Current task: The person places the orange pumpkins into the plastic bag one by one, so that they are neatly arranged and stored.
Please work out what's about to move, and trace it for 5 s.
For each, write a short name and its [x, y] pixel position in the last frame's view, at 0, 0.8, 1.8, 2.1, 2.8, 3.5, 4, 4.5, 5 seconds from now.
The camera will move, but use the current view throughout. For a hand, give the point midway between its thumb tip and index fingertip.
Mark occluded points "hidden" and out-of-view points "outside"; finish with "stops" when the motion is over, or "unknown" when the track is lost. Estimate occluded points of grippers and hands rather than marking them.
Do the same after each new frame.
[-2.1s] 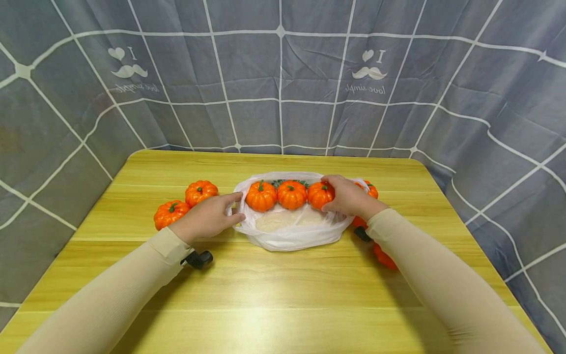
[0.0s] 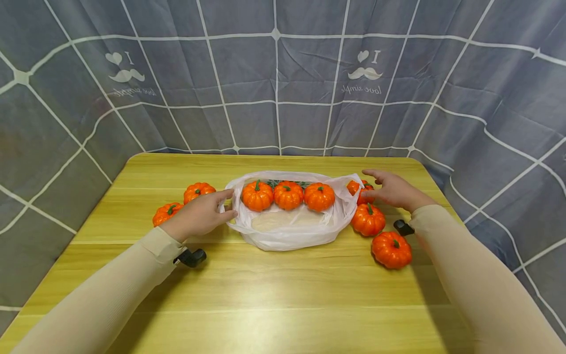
small orange pumpkin: [360, 191] [363, 191] [364, 192] [364, 192] [364, 192] [364, 192] [373, 180] [372, 158] [347, 154]
right hand: [358, 183] [359, 187] [357, 190] [357, 190] [356, 190] [357, 190] [368, 176] [368, 153] [342, 149]

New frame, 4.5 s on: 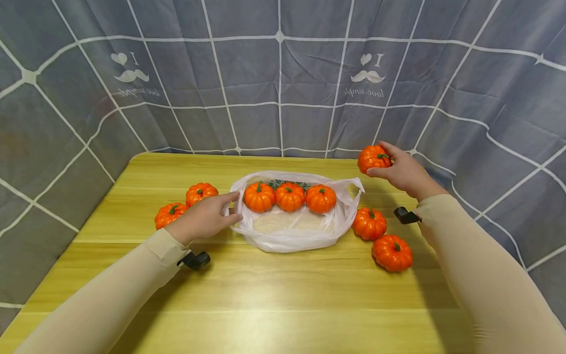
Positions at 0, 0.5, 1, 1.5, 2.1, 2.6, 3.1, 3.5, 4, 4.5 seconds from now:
small orange pumpkin: [374, 160] [349, 156] [318, 169] [289, 188] [270, 207] [265, 215] [265, 219] stops
right hand: [370, 155] [344, 151] [313, 165] [281, 186] [262, 206] [262, 213] [261, 218] stops

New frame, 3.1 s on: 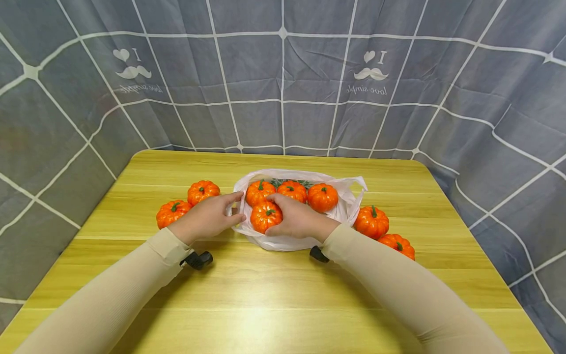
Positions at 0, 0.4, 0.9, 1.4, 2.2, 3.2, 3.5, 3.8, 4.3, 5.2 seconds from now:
right hand: [263, 216] [263, 218] [263, 218] [264, 217] [262, 217] [261, 217] [260, 216] [263, 213] [302, 185] [369, 198]

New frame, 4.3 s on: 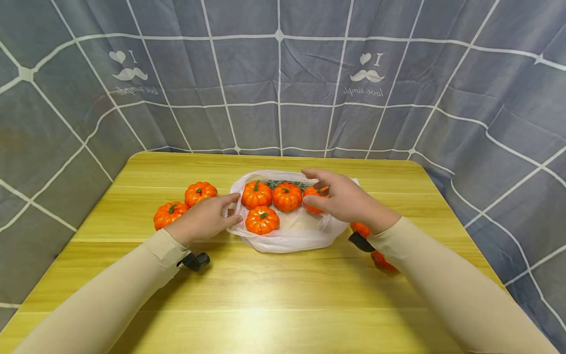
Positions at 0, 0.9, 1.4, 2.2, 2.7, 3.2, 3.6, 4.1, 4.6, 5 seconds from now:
small orange pumpkin: [362, 228] [362, 228] [362, 228] [370, 222] [371, 223] [371, 223] [372, 224] [372, 224] [372, 221] [385, 202]
right hand: [300, 186] [366, 198] [365, 213] [364, 220] [364, 220] [364, 220] [364, 220] [364, 220] [365, 218] [377, 199]

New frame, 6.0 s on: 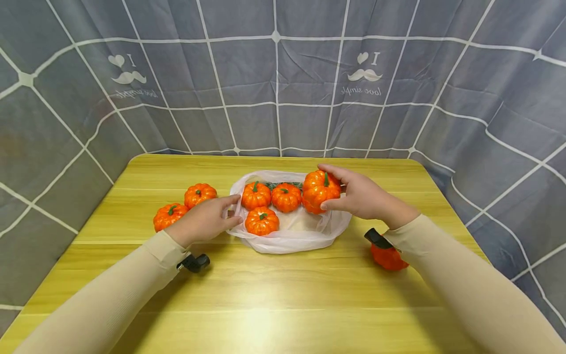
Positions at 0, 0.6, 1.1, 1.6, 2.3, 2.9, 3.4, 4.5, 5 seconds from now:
small orange pumpkin: [322, 190] [299, 206] [293, 216] [293, 219] [291, 222] stops
right hand: [317, 185] [293, 204] [288, 214] [287, 217] stops

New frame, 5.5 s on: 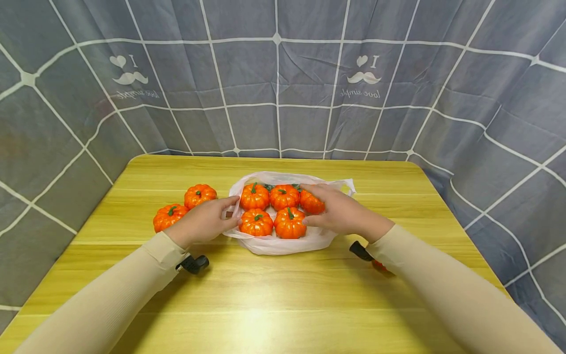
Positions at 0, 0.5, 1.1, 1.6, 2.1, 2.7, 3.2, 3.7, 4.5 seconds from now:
small orange pumpkin: [381, 265] [381, 265] [381, 265] [389, 253] [388, 253] [384, 242] [363, 224] [328, 207] [317, 212]
right hand: [299, 204] [343, 214] [374, 238] [376, 250] [377, 254] [375, 244] [352, 226] [321, 209] [311, 212]

